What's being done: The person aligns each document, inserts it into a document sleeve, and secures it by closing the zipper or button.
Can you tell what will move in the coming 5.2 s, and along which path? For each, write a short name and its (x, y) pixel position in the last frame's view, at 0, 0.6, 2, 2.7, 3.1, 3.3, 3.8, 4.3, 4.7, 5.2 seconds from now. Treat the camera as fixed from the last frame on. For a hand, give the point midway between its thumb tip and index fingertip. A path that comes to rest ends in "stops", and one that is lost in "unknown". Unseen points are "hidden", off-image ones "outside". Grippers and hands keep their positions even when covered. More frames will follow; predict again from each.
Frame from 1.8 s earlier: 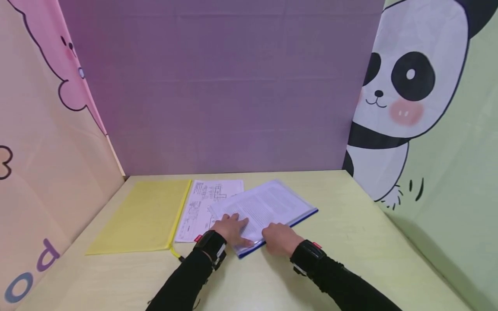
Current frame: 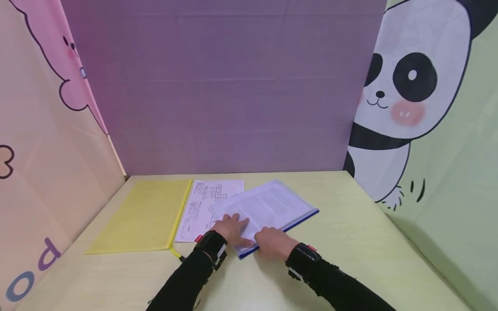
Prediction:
right hand: (261, 248) (260, 249) (258, 252) (254, 252) (245, 260) (243, 258) (242, 262) (242, 260) (250, 251) (256, 238)

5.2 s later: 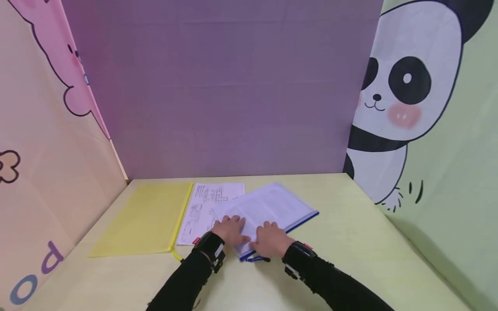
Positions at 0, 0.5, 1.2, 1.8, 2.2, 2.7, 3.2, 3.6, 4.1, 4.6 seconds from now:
clear document sleeve with blue zipper: (265, 216) (265, 215) (283, 209) (291, 208) (300, 207) (316, 206) stops
left hand: (249, 229) (240, 225) (260, 240) (264, 233) (236, 221) (176, 205) (125, 225) (121, 233) (114, 233) unknown
right hand: (256, 240) (258, 242) (282, 230) (292, 223) (301, 222) (317, 222) unknown

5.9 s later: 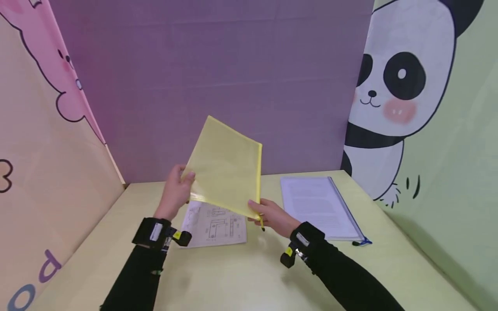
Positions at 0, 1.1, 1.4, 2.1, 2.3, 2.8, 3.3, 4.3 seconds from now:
yellow zippered document sleeve: (225, 168) (246, 209) (248, 213) (256, 218) (254, 217) stops
left hand: (193, 170) (222, 216) (225, 218) (238, 229) (245, 231) (244, 238) stops
right hand: (250, 204) (273, 227) (273, 245) (262, 265) (253, 261) (236, 255) (236, 257) (253, 250)

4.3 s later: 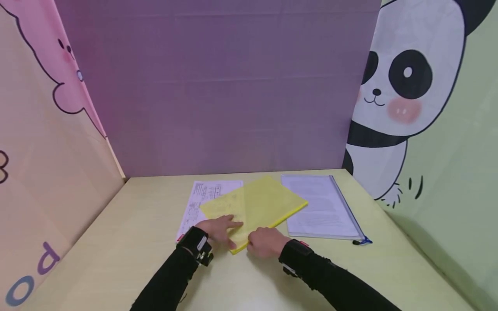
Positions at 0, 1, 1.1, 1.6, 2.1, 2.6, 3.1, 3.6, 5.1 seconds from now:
right hand: (253, 247) (258, 242) (258, 242) (261, 241) (261, 239) (264, 237) (267, 234) (267, 234) (278, 229)

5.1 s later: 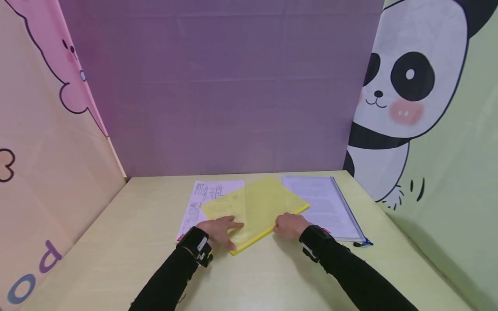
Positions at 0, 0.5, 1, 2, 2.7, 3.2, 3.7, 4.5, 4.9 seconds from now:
right hand: (279, 231) (281, 229) (284, 227) (289, 225) (296, 223) (299, 221) (304, 220) (314, 219) (318, 218)

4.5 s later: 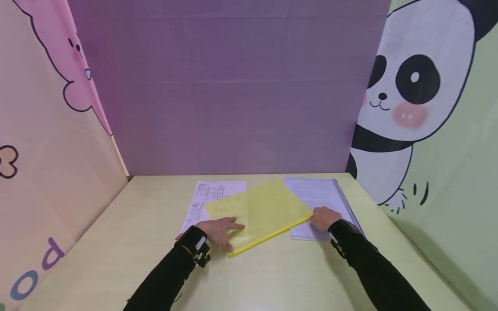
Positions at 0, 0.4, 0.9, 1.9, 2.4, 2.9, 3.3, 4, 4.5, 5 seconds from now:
yellow zippered document sleeve: (258, 214) (260, 215) (258, 215) (259, 215) (257, 215) (248, 217) (242, 218) (235, 223) stops
white technical drawing sheets: (217, 211) (217, 211) (217, 211) (217, 211) (216, 210) (209, 211) (183, 215) (189, 157) (230, 155) (247, 159)
left hand: (241, 239) (241, 240) (241, 239) (203, 217) (198, 224) (186, 222) (156, 207) (165, 163) (205, 171) (225, 175)
right hand: (316, 220) (320, 220) (314, 214) (255, 235) (255, 235) (257, 235) (262, 230) (254, 200) (258, 172) (269, 177)

